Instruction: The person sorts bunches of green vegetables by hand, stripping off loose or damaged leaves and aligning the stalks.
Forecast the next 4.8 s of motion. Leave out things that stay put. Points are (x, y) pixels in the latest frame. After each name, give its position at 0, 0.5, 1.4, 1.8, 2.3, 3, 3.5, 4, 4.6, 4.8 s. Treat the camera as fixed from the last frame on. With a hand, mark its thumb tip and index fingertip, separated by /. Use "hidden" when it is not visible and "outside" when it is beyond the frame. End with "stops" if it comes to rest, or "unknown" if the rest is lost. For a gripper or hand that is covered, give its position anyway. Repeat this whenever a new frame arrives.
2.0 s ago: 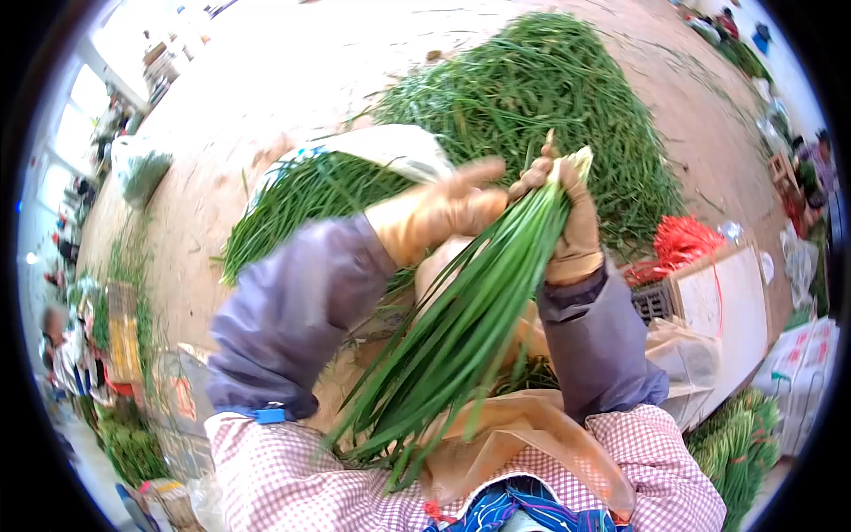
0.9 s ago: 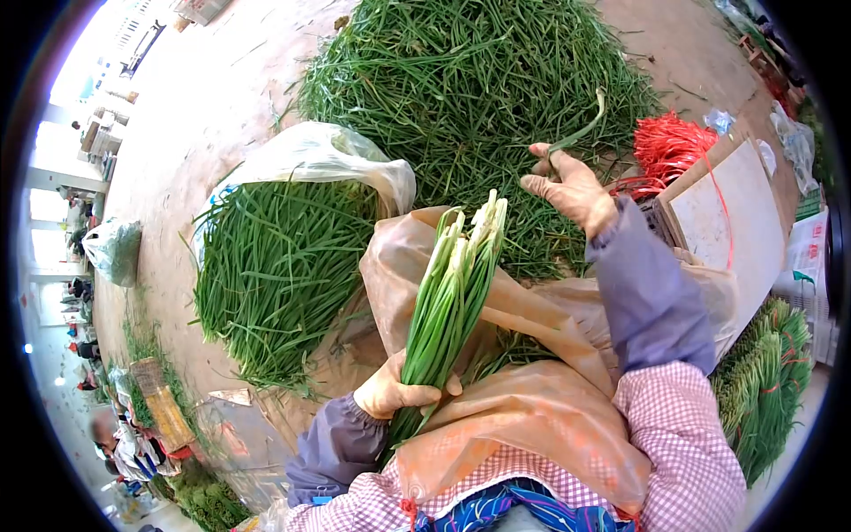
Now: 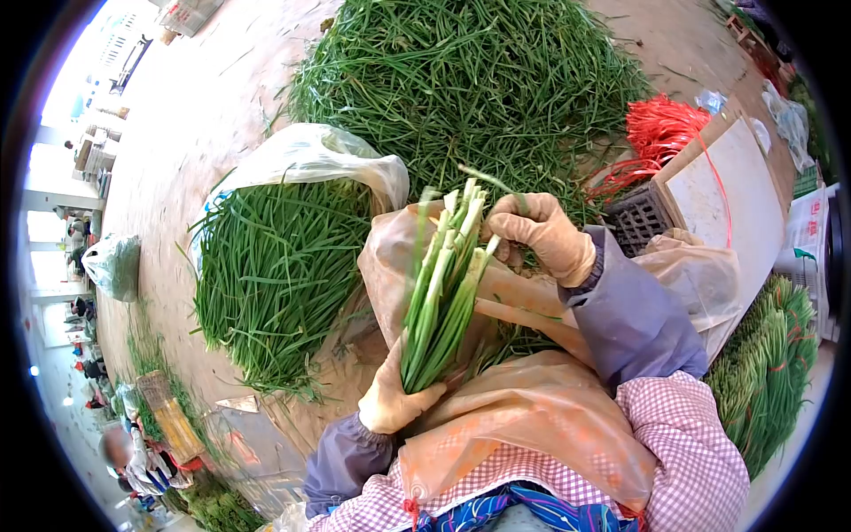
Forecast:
bunch of green chives: (444, 293) (442, 293) (448, 305) (447, 305) (447, 311) (445, 309) (443, 306) (433, 312) stops
single chive leaf: (497, 185) (592, 193) (518, 175) hidden hidden hidden hidden hidden hidden hidden
left hand: (444, 384)/(417, 320) (425, 370)/(409, 315) (400, 388)/(403, 328) (404, 387)/(407, 326) (406, 395)/(410, 338) (412, 384)/(414, 331) (413, 392)/(393, 323) (416, 383)/(395, 316) (418, 379)/(397, 320) unknown
right hand: (492, 219)/(490, 232) (489, 228)/(479, 213) (534, 178)/(533, 180) (490, 235)/(484, 213) (465, 227)/(461, 211) (447, 236)/(439, 244) (512, 197)/(504, 184) (459, 267)/(445, 251) (450, 292)/(449, 281) (552, 268)/(550, 262)

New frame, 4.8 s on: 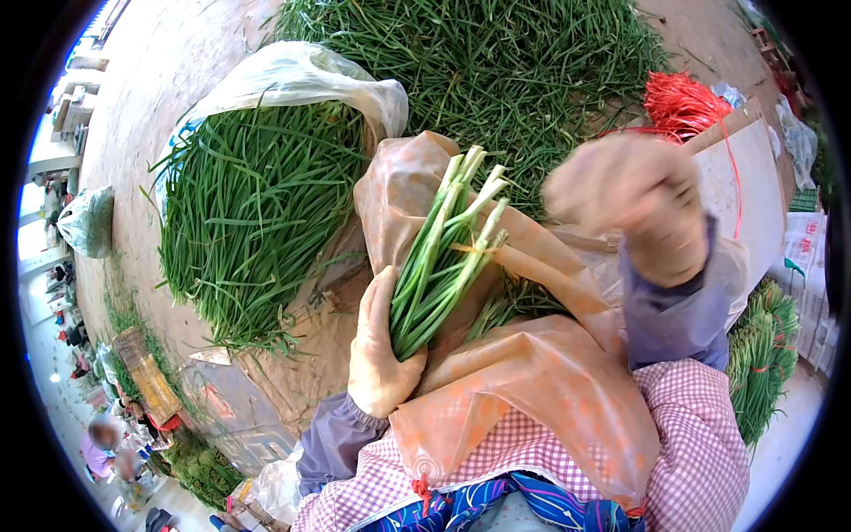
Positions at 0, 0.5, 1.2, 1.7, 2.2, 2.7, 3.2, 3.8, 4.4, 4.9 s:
bunch of green chives: (434, 267) (439, 268) (444, 281) (447, 265) (453, 269) (441, 268) (451, 258) (462, 275) (449, 275) (457, 273)
right hand: (642, 234)/(633, 224) (471, 247)/(472, 223) (601, 342)/(567, 320) (520, 252)/(514, 273) (519, 248)/(504, 238) (483, 291)/(470, 287) (601, 199)/(628, 156) (537, 260)/(532, 253) (483, 266)/(471, 245) (623, 152)/(633, 126)

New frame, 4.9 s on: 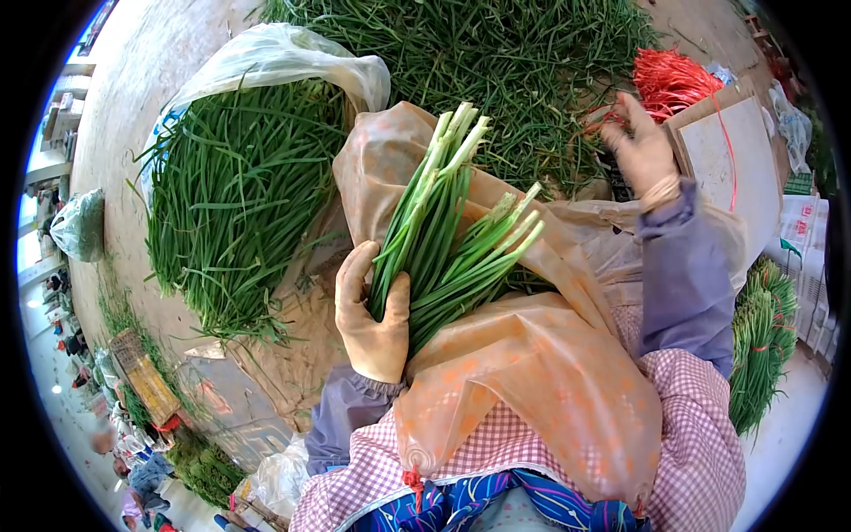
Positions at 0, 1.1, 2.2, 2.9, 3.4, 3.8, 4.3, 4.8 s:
bunch of green chives: (441, 242) (448, 222) (456, 299) (454, 287) (449, 277) (427, 305) (471, 264) (483, 244)
left hand: (401, 281)/(373, 250) (448, 240)/(424, 188) (449, 234)/(504, 227) (456, 215)/(501, 216) (478, 232)/(480, 177) (498, 305)/(493, 231) (470, 294)/(498, 253) (448, 257)/(490, 240)
right hand: (611, 120)/(620, 94) (503, 152)/(459, 146) (558, 103)/(479, 62) (476, 151)/(421, 160) (553, 165)/(486, 127) (453, 203)/(433, 122) (477, 151)/(453, 121) (607, 89)/(592, 80)

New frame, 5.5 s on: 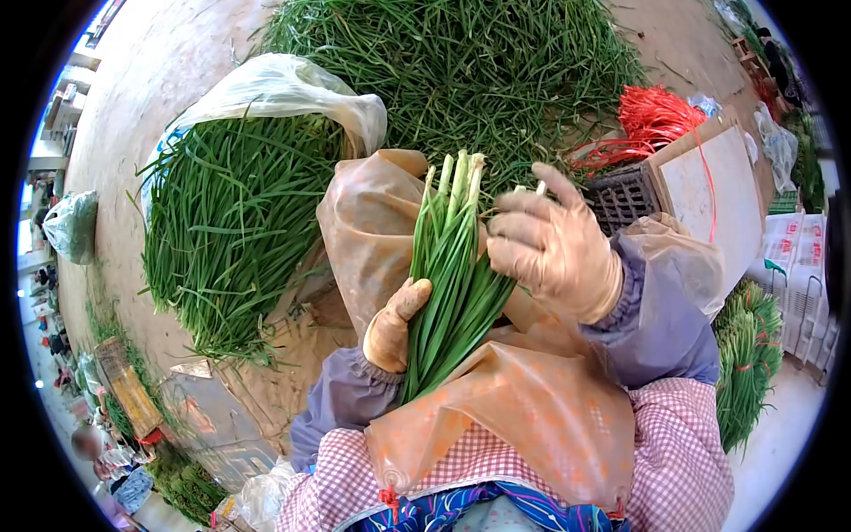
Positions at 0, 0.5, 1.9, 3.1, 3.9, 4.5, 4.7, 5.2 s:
bunch of green chives: (452, 279) (447, 279) (468, 273) stops
left hand: (423, 281)/(467, 261) (420, 283)/(457, 259) (421, 283)/(460, 276) (416, 277)/(461, 264) (423, 312)/(477, 277) (434, 300)/(486, 273) (424, 295)/(481, 273) (430, 305)/(483, 273)
right hand: (501, 260)/(495, 251) (475, 252)/(481, 240) (579, 126)/(577, 96) (621, 120)/(617, 119) (538, 192)/(533, 198) (534, 229)/(537, 196) (528, 226)/(529, 208) (650, 103)/(648, 98)

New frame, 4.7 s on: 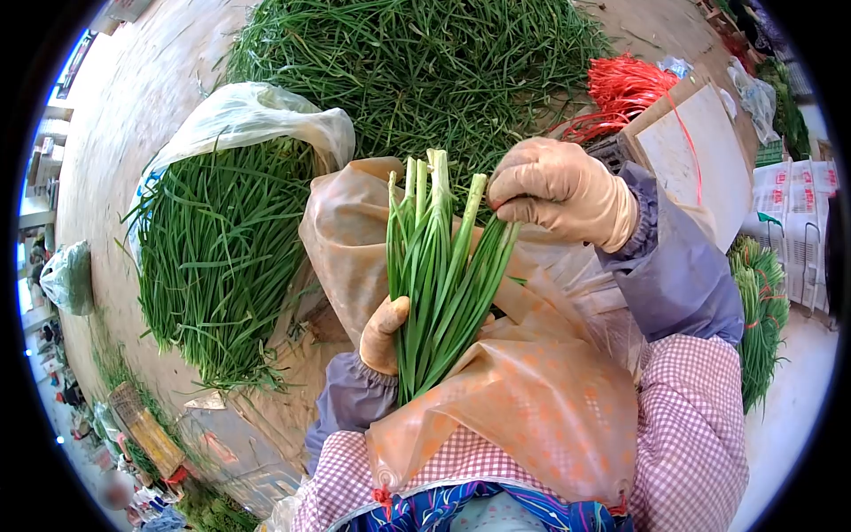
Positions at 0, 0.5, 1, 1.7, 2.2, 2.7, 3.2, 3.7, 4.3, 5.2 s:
bunch of green chives: (440, 277) (443, 277) (462, 283) (468, 287) (485, 260) (486, 301) (482, 267) (479, 266) (475, 267) (500, 279)
left hand: (406, 302)/(462, 271) (412, 311)/(464, 271) (440, 301)/(459, 256) (473, 319)/(478, 255) (487, 305)/(462, 239) (513, 306)/(532, 262) (511, 289)/(513, 241) (508, 297)/(500, 234) (503, 293)/(486, 234) (513, 283)/(516, 242)
right hand: (499, 218)/(499, 200) (614, 72)/(612, 68) (537, 134)/(477, 111) (502, 206)/(475, 178) (508, 196)/(494, 158) (554, 189)/(516, 145) (558, 194)/(559, 172) (523, 200)/(516, 185) (497, 221)/(500, 200) (539, 165)/(525, 155)

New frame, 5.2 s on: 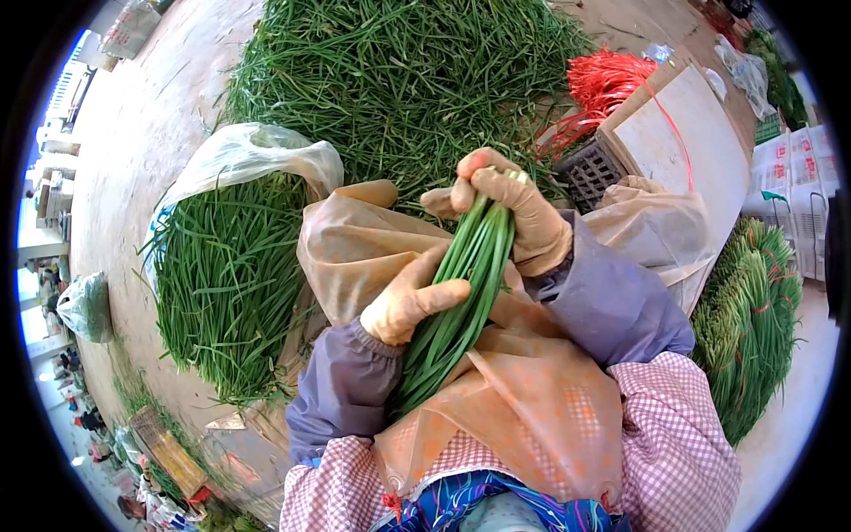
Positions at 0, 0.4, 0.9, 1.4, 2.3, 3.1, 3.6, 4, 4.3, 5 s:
bunch of green chives: (459, 286) (468, 290) (453, 262) (631, 31) hidden hidden hidden hidden hidden hidden
thick handful of untrimmed chives: hidden hidden hidden hidden hidden (170, 322) (169, 318) (174, 319) (176, 324) (148, 286)
left hand: (466, 288)/(482, 250) (470, 263)/(483, 236) (359, 273)/(360, 274) (326, 235)/(344, 197) (224, 357)/(228, 342) (190, 361)/(191, 352) (191, 370)/(178, 357) (208, 369)/(190, 362) (209, 377)/(188, 370) (189, 375)/(182, 369)
right hand: (483, 175)/(469, 168) (496, 160)/(494, 162) (557, 122)/(554, 137) unknown

